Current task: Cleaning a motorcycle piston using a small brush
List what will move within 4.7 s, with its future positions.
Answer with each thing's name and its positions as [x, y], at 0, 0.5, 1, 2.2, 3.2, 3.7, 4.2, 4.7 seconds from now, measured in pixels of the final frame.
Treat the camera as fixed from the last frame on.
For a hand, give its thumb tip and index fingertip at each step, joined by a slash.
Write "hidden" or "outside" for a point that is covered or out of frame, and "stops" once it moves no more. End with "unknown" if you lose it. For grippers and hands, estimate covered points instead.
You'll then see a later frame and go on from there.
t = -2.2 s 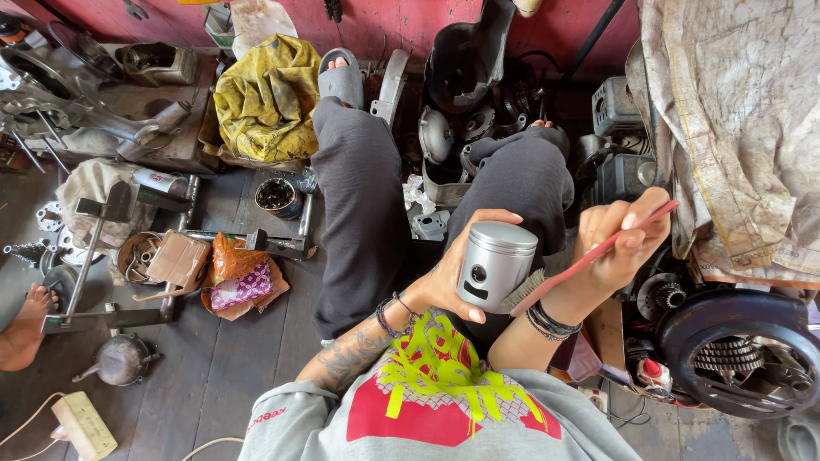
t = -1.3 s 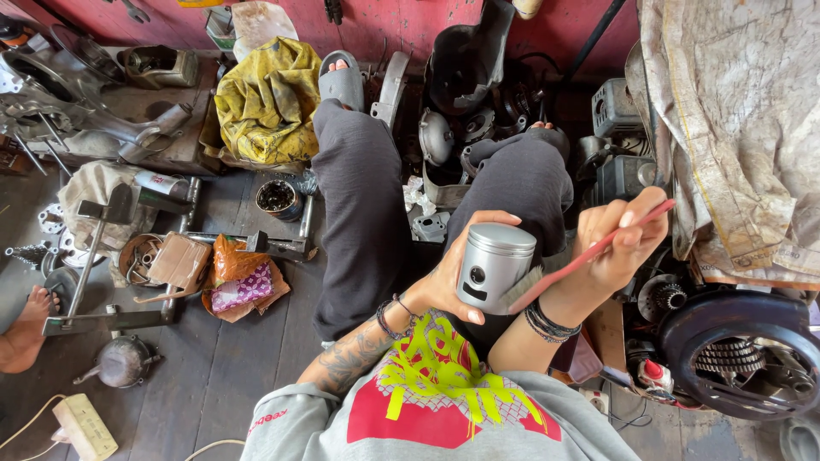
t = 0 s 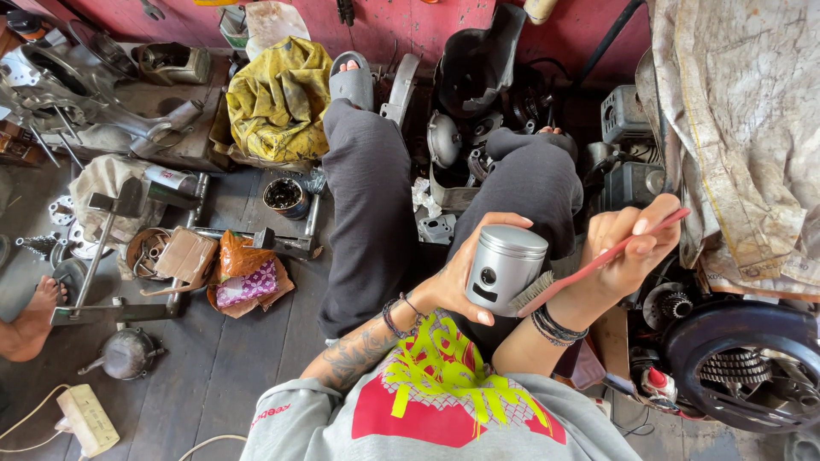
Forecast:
right hand: [643, 242]/[645, 232] [646, 236]/[647, 228] [655, 226]/[648, 221] [636, 239]/[639, 229] [649, 232]/[643, 224] [643, 233]/[638, 225] [649, 231]/[642, 224] [658, 229]/[648, 222]

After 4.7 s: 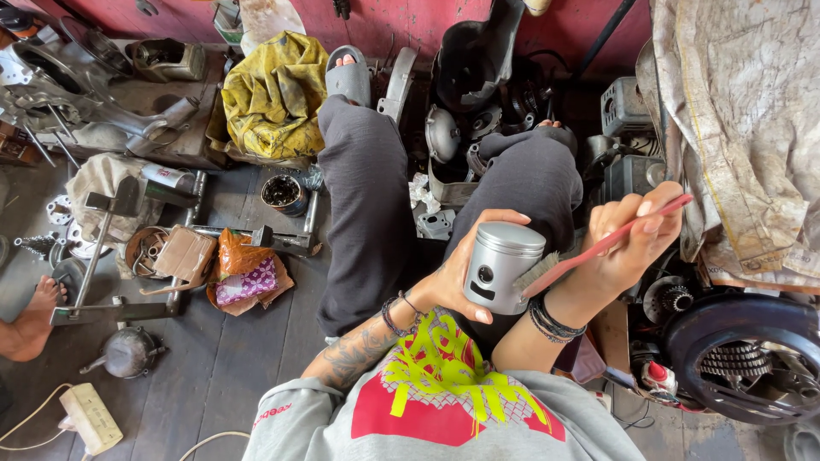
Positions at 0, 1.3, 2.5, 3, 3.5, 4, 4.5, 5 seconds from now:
silver motorcycle piston: [504, 268] [483, 200] [482, 161] [481, 165] [492, 155] [496, 143] [506, 145] [504, 152]
small red-handled wire brush: [605, 243] [596, 221] [505, 117] [514, 97] [548, 89] [569, 80] [567, 74] [558, 127]
left hand: [491, 322]/[519, 221] [502, 265]/[481, 142] [503, 204]/[479, 116] [499, 200]/[485, 131] [502, 190]/[503, 121] [518, 173]/[500, 114] [524, 172]/[513, 118] [522, 176]/[511, 124]
right hand: [658, 223]/[648, 214] [647, 242]/[636, 213] [499, 100]/[518, 109] [499, 95]/[516, 97] [514, 93]/[549, 101] [537, 89]/[557, 91] [533, 90]/[551, 86] [530, 150]/[550, 124]

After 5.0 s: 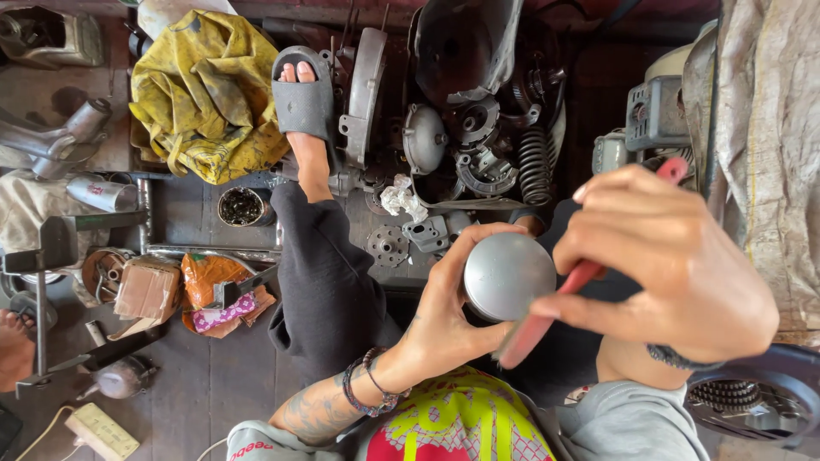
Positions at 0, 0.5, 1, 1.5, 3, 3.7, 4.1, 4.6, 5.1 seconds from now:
silver motorcycle piston: [507, 278] [500, 263] [505, 266] [503, 267] [511, 270] [508, 264] stops
small red-handled wire brush: [587, 269] [628, 240] [648, 236] [630, 260] [640, 250] [648, 247] [641, 250] [641, 244] [650, 261]
left hand: [531, 322]/[518, 232] [532, 316]/[514, 221] [532, 317]/[517, 222] [528, 318]/[512, 222] [532, 320]/[519, 227] [530, 315]/[515, 220] [527, 309]/[508, 215] stops
right hand: [544, 294]/[576, 262] [570, 261]/[611, 244] [583, 247]/[619, 245] [580, 273]/[589, 255] [592, 266]/[595, 250] [594, 262]/[600, 248] [589, 262]/[594, 249] [586, 256]/[596, 242] [596, 272]/[601, 256]

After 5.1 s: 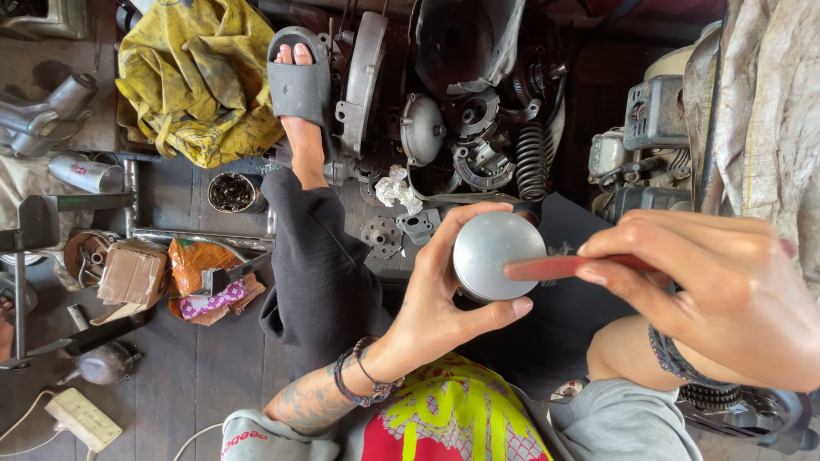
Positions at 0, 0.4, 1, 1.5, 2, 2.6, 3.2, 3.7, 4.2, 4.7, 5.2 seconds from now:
small red-handled wire brush: [644, 262] [652, 261] [622, 311] [616, 274] [635, 253] [641, 260] [634, 273] [635, 265] [636, 242] [640, 246] [638, 262]
right hand: [590, 272]/[595, 256] [595, 272]/[597, 257] [579, 332]/[572, 306] [564, 287]/[570, 270] [577, 260]/[588, 249] [581, 270]/[589, 255] [582, 290]/[583, 269] [580, 278]/[587, 260] [578, 246]/[585, 237] [581, 251]/[590, 241] [580, 271]/[589, 254]

